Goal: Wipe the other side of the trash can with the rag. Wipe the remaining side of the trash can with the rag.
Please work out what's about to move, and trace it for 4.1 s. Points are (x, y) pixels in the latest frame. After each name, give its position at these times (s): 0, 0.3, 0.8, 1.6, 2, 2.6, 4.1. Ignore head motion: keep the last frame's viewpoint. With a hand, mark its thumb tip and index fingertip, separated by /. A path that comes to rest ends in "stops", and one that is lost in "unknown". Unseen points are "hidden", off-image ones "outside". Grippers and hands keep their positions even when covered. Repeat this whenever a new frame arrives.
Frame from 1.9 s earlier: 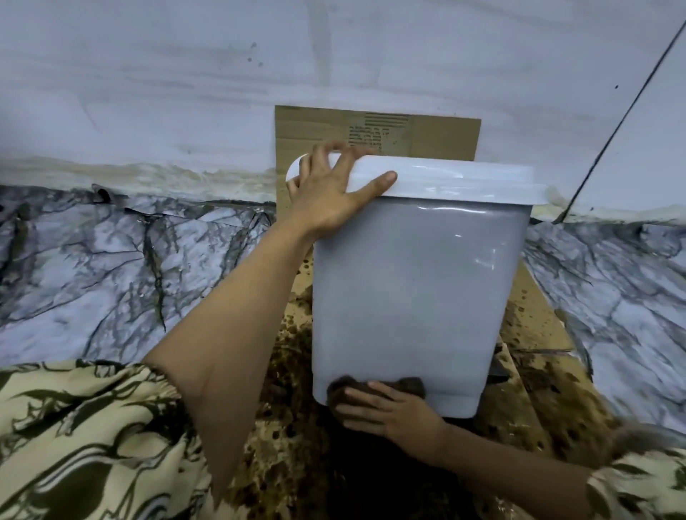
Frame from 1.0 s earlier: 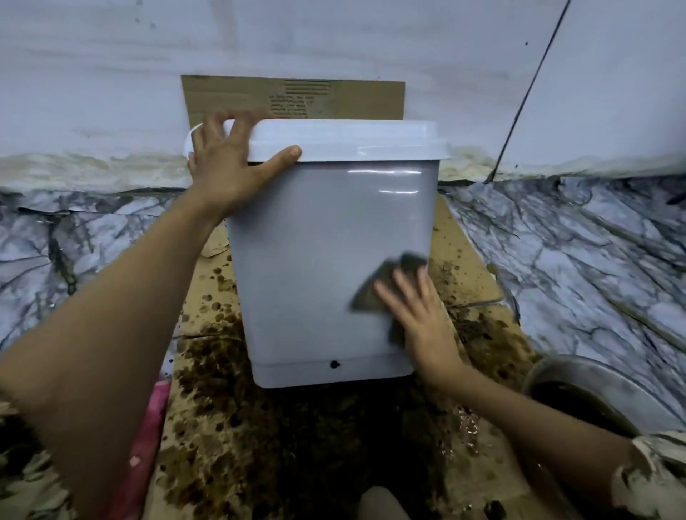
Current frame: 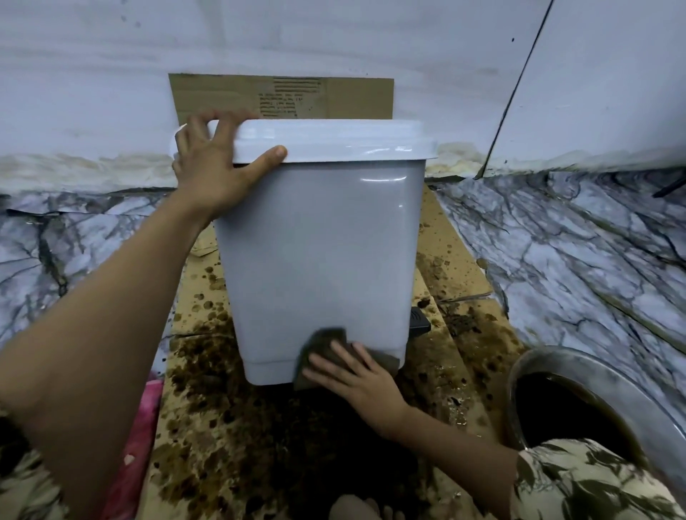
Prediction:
gray trash can with white lid: (316, 251) (317, 258) (320, 266) (325, 308) (328, 296) (312, 286) (337, 266)
dark olive rag: (338, 357) (384, 295) (264, 252) (334, 217) (334, 213) (334, 213) (407, 217)
left hand: (280, 150)/(256, 119) (269, 141)/(256, 123) (204, 108)/(254, 121) (232, 216)/(236, 220) (321, 151)/(307, 160) (266, 107)/(272, 134) (338, 194)/(346, 183)
right hand: (342, 387)/(309, 370) (382, 308)/(386, 267) (259, 275)/(217, 237) (365, 194)/(368, 133) (416, 225)/(450, 197) (445, 140)/(445, 126) (391, 249)/(410, 225)

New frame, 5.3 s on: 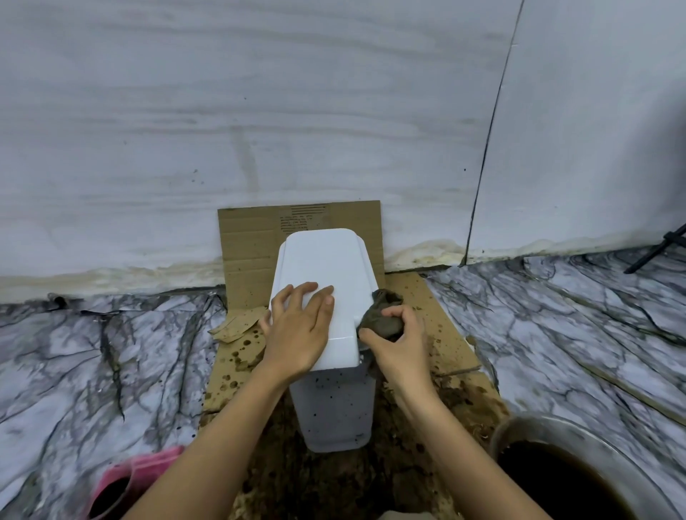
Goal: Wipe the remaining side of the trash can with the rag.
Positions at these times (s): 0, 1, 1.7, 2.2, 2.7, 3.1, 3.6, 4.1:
gray trash can with white lid: (330, 341) (330, 341) (330, 341) (330, 341) (331, 327) (334, 312) (333, 306) (331, 311)
dark olive rag: (382, 315) (384, 323) (368, 300) (356, 308) (365, 365) (333, 285) (341, 264) (366, 267)
left hand: (327, 298)/(334, 287) (328, 298)/(334, 287) (322, 291)/(329, 280) (287, 306)/(295, 280) (318, 271)/(317, 259) (332, 217)/(327, 216) (341, 215)/(327, 208) (333, 220)/(320, 211)
right hand: (359, 332)/(377, 317) (372, 336)/(370, 327) (365, 315)/(361, 295) (356, 333)/(341, 304) (373, 390)/(340, 373) (337, 322)/(322, 275) (342, 290)/(335, 252) (364, 258)/(367, 238)

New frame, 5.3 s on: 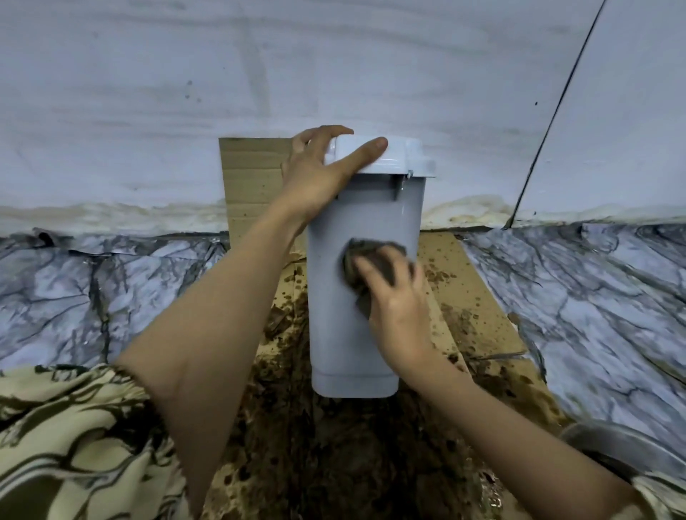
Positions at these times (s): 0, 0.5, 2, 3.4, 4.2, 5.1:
dark olive rag: (370, 270) (387, 280) (363, 269) (363, 213) (347, 329) (417, 228)
left hand: (384, 146)/(361, 136) (377, 142)/(358, 135) (371, 148)/(356, 139) (367, 125)/(361, 127) (368, 139)/(359, 133) (368, 130)/(359, 130)
right hand: (374, 304)/(361, 265) (395, 287)/(388, 258) (330, 302)/(326, 259) (359, 226)/(359, 193) (352, 355)/(314, 328) (417, 228)/(433, 195)

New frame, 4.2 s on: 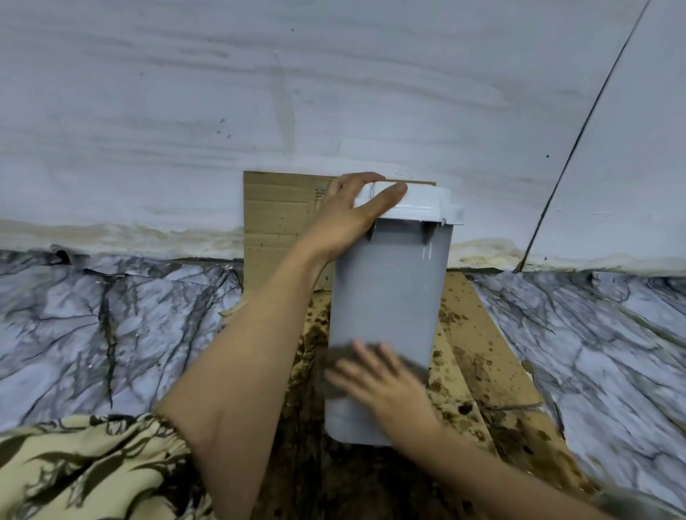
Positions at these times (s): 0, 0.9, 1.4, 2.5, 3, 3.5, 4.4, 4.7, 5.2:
gray trash can with white lid: (386, 313) (380, 300) (378, 310) (377, 313) (377, 299) (381, 313) (382, 350) (380, 363) (380, 363)
dark olive rag: (364, 371) (441, 273) (432, 369) (403, 377) (405, 389) (434, 327) (457, 379) (487, 369) (494, 367)
left hand: (403, 190)/(391, 182) (402, 181)/(390, 178) (404, 180)/(393, 179) (401, 189)/(391, 185) (406, 192)/(397, 190) (407, 199)/(399, 195) (401, 334)/(384, 282) (395, 398)/(383, 330) (410, 409)/(387, 332)
right hand: (368, 399)/(331, 369) (442, 274)/(458, 243) (429, 377)/(434, 351) (406, 421)/(393, 371) (414, 434)/(392, 385) (437, 322)/(462, 286) (455, 396)/(444, 354) (516, 419)/(480, 354) (516, 420)/(473, 344)

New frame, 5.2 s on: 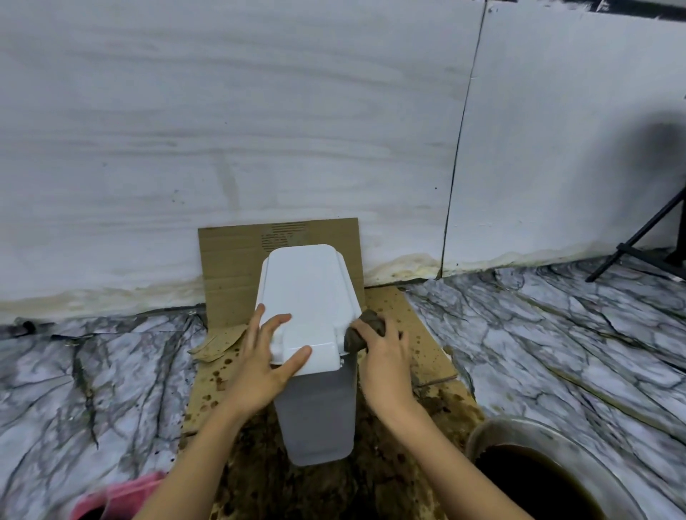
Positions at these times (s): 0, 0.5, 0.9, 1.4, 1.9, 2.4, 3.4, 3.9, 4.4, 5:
dark olive rag: (364, 330) (378, 312) (371, 380) (361, 355) (366, 350) (356, 325) (269, 291) (285, 329) (280, 321) (274, 349)
left hand: (309, 357)/(296, 319) (309, 356)/(295, 319) (309, 358)/(294, 320) (307, 356)/(293, 320) (308, 356)/(294, 320) (309, 355)/(294, 319) (282, 299)/(273, 292) (257, 378)/(274, 344) (257, 348)/(278, 313) (280, 356)/(278, 327)
right hand: (378, 357)/(352, 319) (388, 347)/(370, 308) (387, 409)/(363, 363) (370, 378)/(364, 338) (376, 367)/(375, 331) (341, 348)/(335, 337) (329, 296)/(330, 286) (331, 306)/(325, 298) (332, 312)/(327, 301) (329, 312)/(324, 302)

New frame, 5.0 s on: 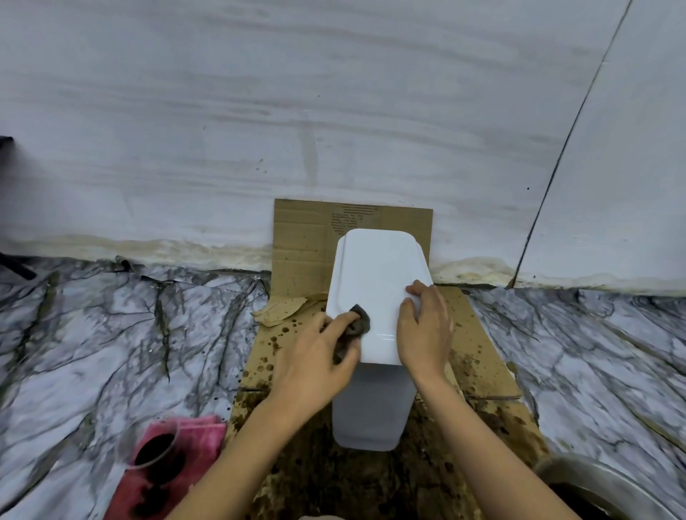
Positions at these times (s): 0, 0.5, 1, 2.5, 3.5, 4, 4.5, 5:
dark olive rag: (352, 329) (342, 349) (346, 336) (346, 354) (345, 237) (382, 274) (480, 334) outside
left hand: (358, 338)/(357, 308) (356, 325)/(355, 324) (355, 324)/(357, 309) (343, 375)/(354, 347) (361, 243)/(336, 212) (349, 258)/(379, 285) (478, 308)/(466, 289) outside/(566, 495)
right hand: (410, 303)/(404, 291) (412, 304)/(408, 290) (413, 303)/(408, 291) (414, 306)/(407, 292) (416, 301)/(406, 289) (350, 291)/(371, 273) (479, 329)/(479, 323) outside/(586, 518)

